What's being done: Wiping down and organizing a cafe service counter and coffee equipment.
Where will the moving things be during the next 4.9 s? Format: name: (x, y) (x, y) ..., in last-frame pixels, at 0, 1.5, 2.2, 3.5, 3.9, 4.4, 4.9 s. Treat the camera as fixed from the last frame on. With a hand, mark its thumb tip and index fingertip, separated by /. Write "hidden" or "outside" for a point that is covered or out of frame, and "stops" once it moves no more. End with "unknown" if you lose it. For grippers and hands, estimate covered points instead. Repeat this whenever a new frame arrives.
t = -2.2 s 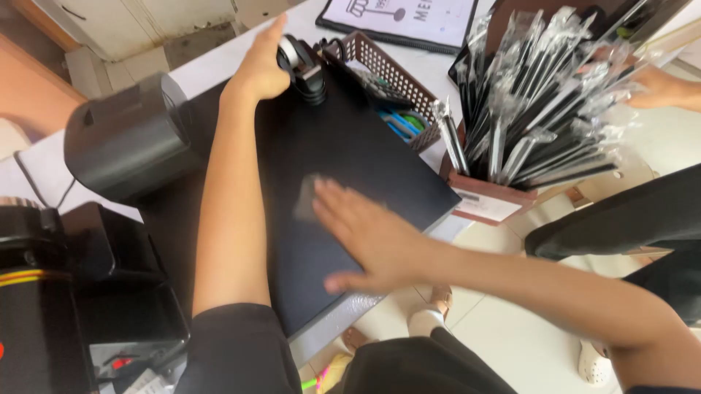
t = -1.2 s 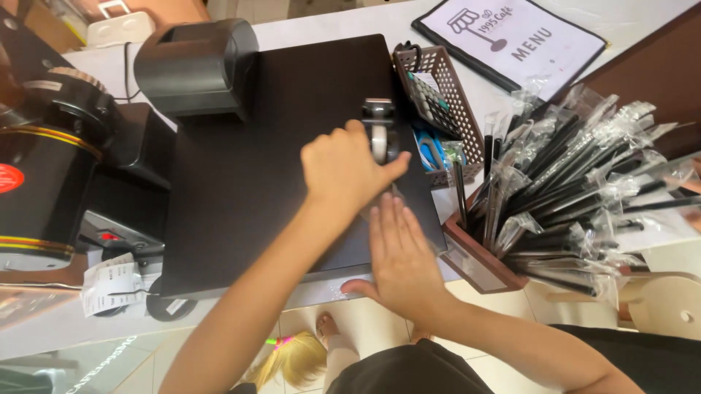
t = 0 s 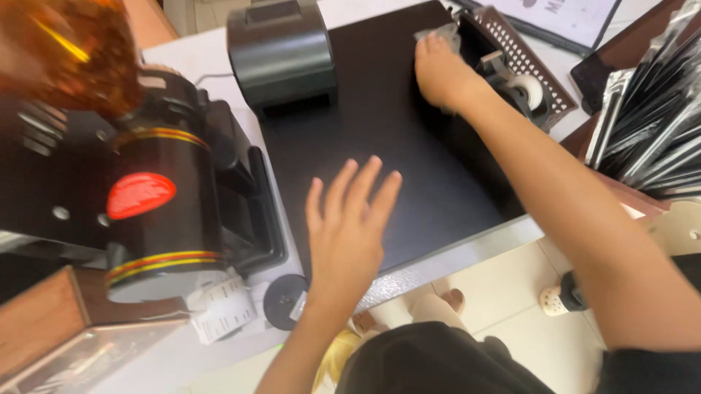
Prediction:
grey cleaning cloth: (440, 38) (413, 201) (542, 149) (600, 214) (404, 215) (502, 229) (541, 221)
empty receipt spike with round black base: (287, 302) (287, 302) (287, 302) (287, 302) (287, 302) (307, 333) (501, 145)
left hand: (364, 217)/(389, 173) (562, 216)/(584, 200) (636, 247)/(670, 234) (552, 222)/(557, 198) (304, 337)/(291, 321) (308, 328)/(301, 330) (533, 119)/(518, 118)
right hand: (431, 75)/(424, 43) (445, 246)/(428, 228) (543, 222)/(550, 172) (596, 202)/(604, 187) (373, 332)/(375, 236) (494, 259)/(481, 253) (540, 230)/(536, 224)

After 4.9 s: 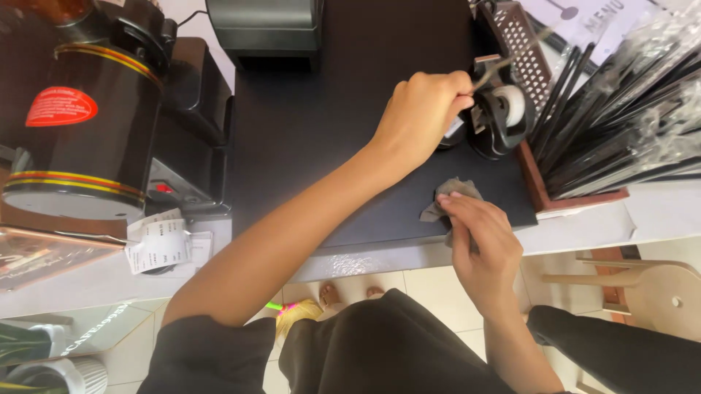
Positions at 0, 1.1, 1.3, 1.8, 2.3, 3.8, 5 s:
grey cleaning cloth: (452, 200) (371, 200) (377, 202) (431, 180) (252, 199) (226, 251) (226, 251)
empty receipt spike with round black base: (451, 129) (430, 125) stops
receipt spike with white receipts: (159, 242) (150, 301) (252, 281) (369, 128) (378, 111) stops
stack of white business cards: hidden hidden (153, 283) (153, 283) (153, 283) (362, 216) (373, 187)
left hand: (472, 102)/(460, 100) (117, 333)/(108, 329) (207, 296)/(190, 290) (366, 122)/(347, 104) outside (322, 244)/(335, 200) (348, 206)/(355, 175)
right hand: (456, 212)/(447, 203) (374, 221)/(362, 217) (388, 225)/(374, 220) (447, 202)/(437, 192) (212, 281)/(196, 237) (364, 222)/(359, 196) (391, 194)/(383, 171)

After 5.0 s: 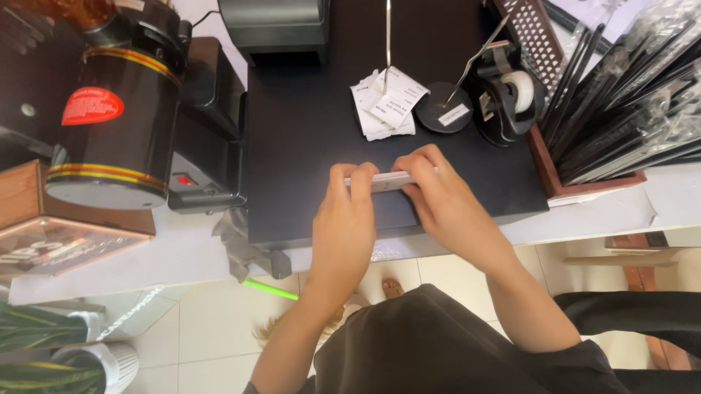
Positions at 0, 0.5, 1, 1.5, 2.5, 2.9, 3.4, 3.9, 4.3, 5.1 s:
grey cleaning cloth: (243, 244) (243, 244) (243, 244) (243, 244) (243, 244) (243, 244) (243, 244) (243, 244) (243, 244) (228, 262)
stack of white business cards: (386, 181) (378, 155) (362, 186) (343, 195) (302, 204) stops
wooden tips box: (60, 224) (60, 224) (60, 224) (60, 224) (60, 224) outside outside (275, 239) (494, 123) (366, 203)
left hand: (362, 200)/(369, 169) (359, 190)/(349, 162) (330, 195)/(323, 155) (316, 203)/(311, 171) (85, 287)/(55, 283) outside outside/(47, 327) (82, 349)/(67, 283) (388, 188)/(367, 138) (240, 272)/(231, 251)
right hand: (405, 187)/(397, 166) (387, 163)/(374, 144) (374, 177)/(362, 158) (368, 222)/(357, 170) (329, 239)/(315, 166) (113, 343)/(81, 275) (69, 340)/(67, 264) (378, 256)/(388, 236) (541, 181)/(558, 149) (394, 301)/(394, 303)

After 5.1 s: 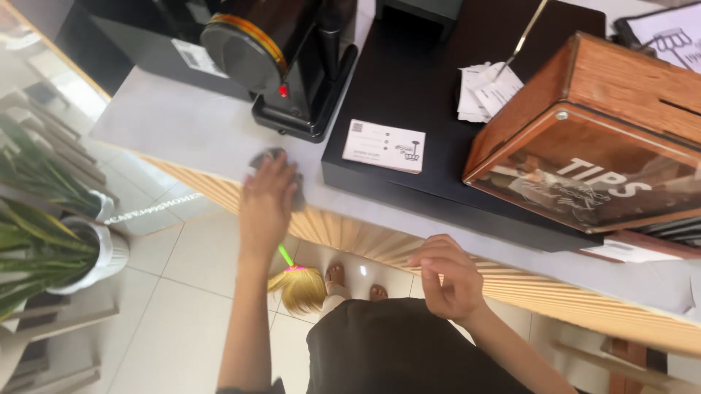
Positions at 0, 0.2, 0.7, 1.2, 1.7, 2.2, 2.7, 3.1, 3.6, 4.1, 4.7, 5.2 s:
grey cleaning cloth: (274, 173) (227, 156) (204, 211) (172, 178) (157, 171) (92, 177) (168, 149) (144, 159) (110, 120) (140, 64) (149, 41) outside
left hand: (289, 182)/(289, 160) (246, 160)/(229, 136) (183, 220)/(183, 190) (75, 168)/(108, 153) (94, 152)/(109, 139) (46, 108)/(56, 112) (56, 80)/(149, 82) (87, 116)/(108, 105) (24, 105)/(30, 83) outside outside outside
right hand: (427, 262)/(433, 260) (408, 277)/(406, 278) (317, 301)/(309, 300) (176, 206)/(195, 176) (120, 162)/(150, 145) (80, 162)/(131, 112) (162, 185)/(177, 184) (129, 168)/(138, 154) (42, 121)/(52, 105) (90, 43)/(64, 30) (85, 26)/(76, 21) outside

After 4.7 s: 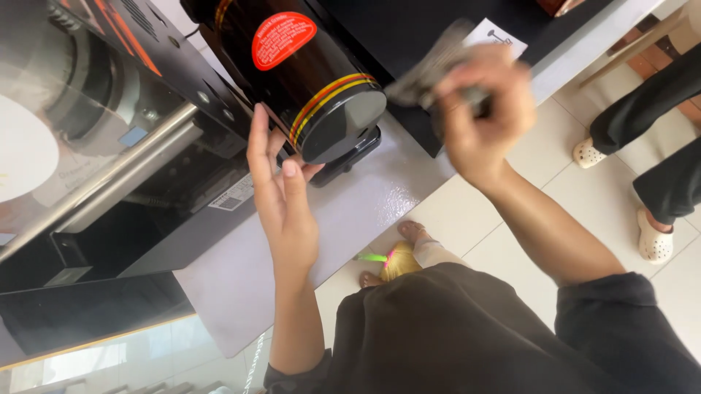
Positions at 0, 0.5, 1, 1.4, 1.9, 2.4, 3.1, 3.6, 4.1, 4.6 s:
grey cleaning cloth: (440, 74) (271, 42) (358, 5) outside outside outside outside outside outside outside
left hand: (293, 158)/(258, 111) (255, 192)/(233, 138) (268, 215)/(271, 156) (325, 40)/outside outside outside (266, 149)/(244, 119) (304, 118)/(278, 112) (294, 74)/(229, 7) (374, 46)/outside
right hand: (426, 109)/(425, 110) (246, 147)/(246, 105) (366, 24)/outside (294, 61)/(271, 40) outside outside (335, 36)/outside outside (332, 70)/(264, 50) outside

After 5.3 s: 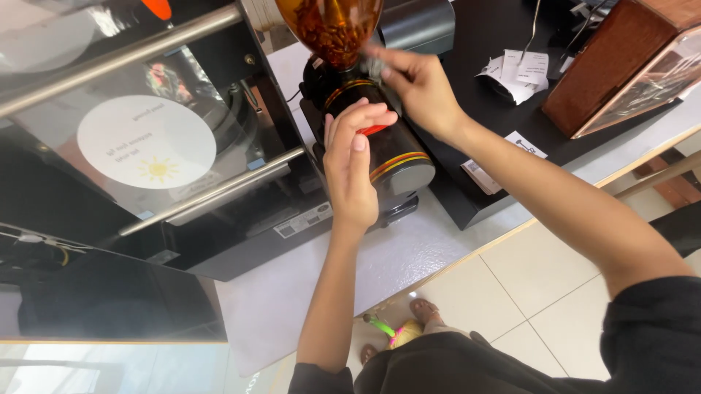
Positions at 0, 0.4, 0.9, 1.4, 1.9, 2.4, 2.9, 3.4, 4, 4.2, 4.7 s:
grey cleaning cloth: (377, 69) (378, 70) (380, 72) (404, 101) (428, 131) (382, 224) hidden hidden hidden (401, 202) hidden
left hand: (362, 134)/(384, 109) (375, 133)/(386, 118) (372, 142)/(394, 136) (354, 142)/(379, 132) (353, 145)/(379, 136) (355, 144)/(378, 143) (354, 148)/(375, 148) (363, 146)/(380, 144) (359, 147)/(383, 140) (357, 152)/(380, 141) (353, 154)/(379, 137)
right hand: (381, 78)/(366, 55) (365, 53)/(344, 60) (380, 76)/(363, 68) (383, 86)/(358, 97) (427, 142)/(422, 122) (379, 210)/(381, 189) (365, 246)/(351, 231) (371, 230)/(363, 219) (390, 237)/(367, 221) (418, 227)/(402, 208) (400, 220)/(392, 190)

